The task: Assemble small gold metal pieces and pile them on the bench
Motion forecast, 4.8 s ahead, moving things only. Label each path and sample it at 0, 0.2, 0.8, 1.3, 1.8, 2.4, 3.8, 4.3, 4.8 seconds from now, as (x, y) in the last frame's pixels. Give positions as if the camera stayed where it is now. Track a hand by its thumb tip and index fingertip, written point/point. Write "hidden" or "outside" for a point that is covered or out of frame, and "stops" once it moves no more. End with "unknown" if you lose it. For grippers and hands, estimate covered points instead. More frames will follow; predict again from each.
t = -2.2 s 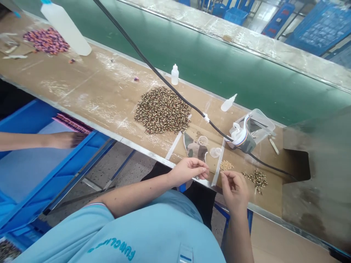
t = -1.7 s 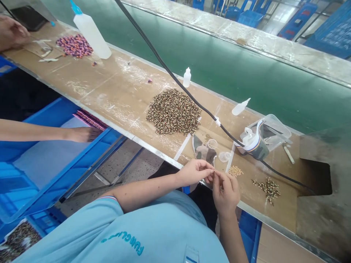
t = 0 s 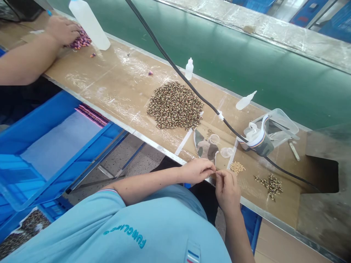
left hand: (212, 172)/(214, 175) (212, 172)/(214, 176) (212, 173)/(214, 176) (213, 172)/(215, 175) (209, 167)/(212, 168) (186, 130)/(189, 132) (211, 158)/(207, 156) stops
right hand: (218, 174)/(215, 174) (218, 175)/(216, 174) (218, 177)/(216, 176) (218, 175)/(216, 175) (221, 175)/(220, 173) (232, 172)/(231, 173) (238, 157)/(237, 159) (235, 153)/(234, 155) (234, 153)/(234, 155)

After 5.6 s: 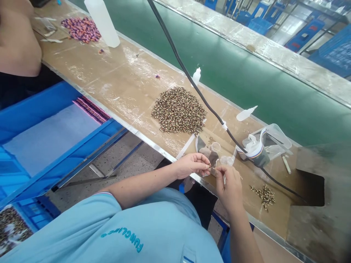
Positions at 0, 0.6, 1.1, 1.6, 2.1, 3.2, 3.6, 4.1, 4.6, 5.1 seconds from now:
small gold metal piece: (211, 167) (211, 169) (210, 169) (211, 169) (210, 170) (211, 175) (211, 176) (211, 166) stops
left hand: (213, 167)/(207, 165) (213, 169)/(208, 166) (213, 170)/(207, 166) (213, 170)/(208, 167) (213, 170)/(207, 168) (212, 177)/(209, 174) (210, 176)/(210, 176) (208, 165)/(209, 168) stops
right hand: (217, 171)/(215, 173) (215, 170)/(213, 173) (214, 171)/(211, 172) (217, 175)/(214, 171) (213, 181)/(211, 169) (214, 180)/(213, 177) (215, 180)/(215, 178) (214, 170)/(214, 168) (217, 172)/(212, 166) (217, 172)/(211, 165)

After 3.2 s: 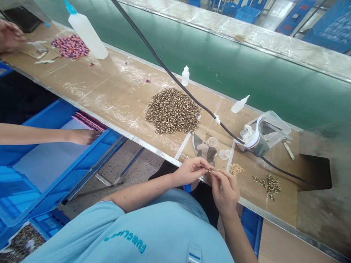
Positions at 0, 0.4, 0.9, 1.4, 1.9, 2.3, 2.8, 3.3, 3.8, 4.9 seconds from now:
small gold metal piece: (210, 170) (210, 172) (210, 161) (211, 161) (211, 160) (210, 160) (210, 161) (210, 160) (209, 160) (205, 156)
left hand: (211, 172)/(207, 170) (209, 171)/(209, 171) (206, 161)/(208, 164) (209, 161)/(209, 164) (208, 162)/(209, 164) (205, 161)/(208, 164) (208, 160)/(208, 161) (207, 161)/(208, 161) (207, 160)/(206, 159) (205, 158)/(202, 155)
right hand: (214, 175)/(212, 172) (215, 175)/(214, 173) (213, 165)/(213, 163) (217, 167)/(211, 161) (216, 167)/(209, 161) (216, 167)/(212, 161) (216, 166)/(212, 163) (216, 167)/(209, 161) (217, 167)/(216, 163) (210, 162)/(209, 164)

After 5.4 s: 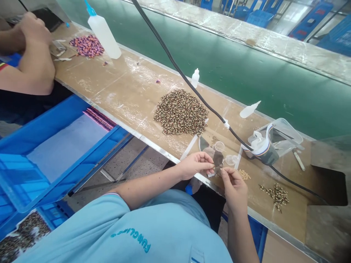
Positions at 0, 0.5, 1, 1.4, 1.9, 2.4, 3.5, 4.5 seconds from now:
small gold metal piece: (214, 167) (215, 172) (215, 173) (215, 173) (216, 172) (216, 169) (216, 173) (217, 173)
left hand: (217, 166)/(211, 164) (217, 172)/(213, 168) (217, 174)/(213, 170) (217, 174)/(213, 170) (218, 173)/(214, 169) (218, 170)/(214, 167) (220, 173)/(214, 169) (220, 176)/(218, 172)
right hand: (222, 171)/(220, 171) (220, 175)/(219, 175) (220, 174)/(217, 176) (221, 175)/(218, 175) (220, 174)/(217, 174) (219, 177)/(216, 170) (221, 180)/(219, 171) (220, 181)/(217, 173)

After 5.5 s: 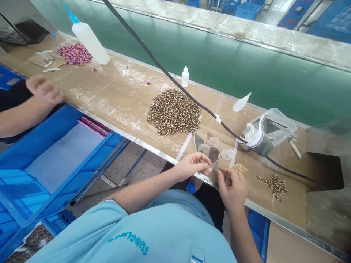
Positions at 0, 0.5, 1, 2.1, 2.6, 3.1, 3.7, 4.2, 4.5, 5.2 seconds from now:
left hand: (213, 167)/(210, 165) (210, 161)/(208, 159) (213, 167)/(210, 165) (202, 166)/(205, 164) (203, 167)/(205, 165) (204, 167)/(204, 166) (210, 169)/(207, 166) stops
right hand: (219, 172)/(221, 172) (214, 170)/(217, 171) (218, 170)/(215, 169) (210, 171)/(206, 166) (209, 172)/(205, 164) (209, 171)/(205, 164) (214, 172)/(211, 171) (215, 172)/(211, 170) (214, 172)/(210, 170) (229, 172)/(226, 170)

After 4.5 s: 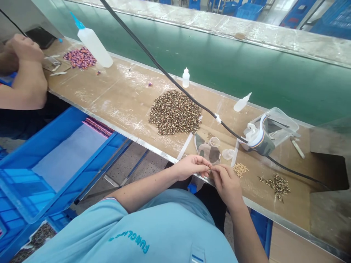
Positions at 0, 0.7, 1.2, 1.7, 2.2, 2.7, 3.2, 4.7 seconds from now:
right hand: (214, 171)/(210, 169) (229, 171)/(226, 170) (231, 172)/(229, 173) (227, 171)/(226, 173) (228, 174)/(226, 174) (229, 173)/(227, 171) (231, 175)/(228, 172) (231, 174)/(229, 174)

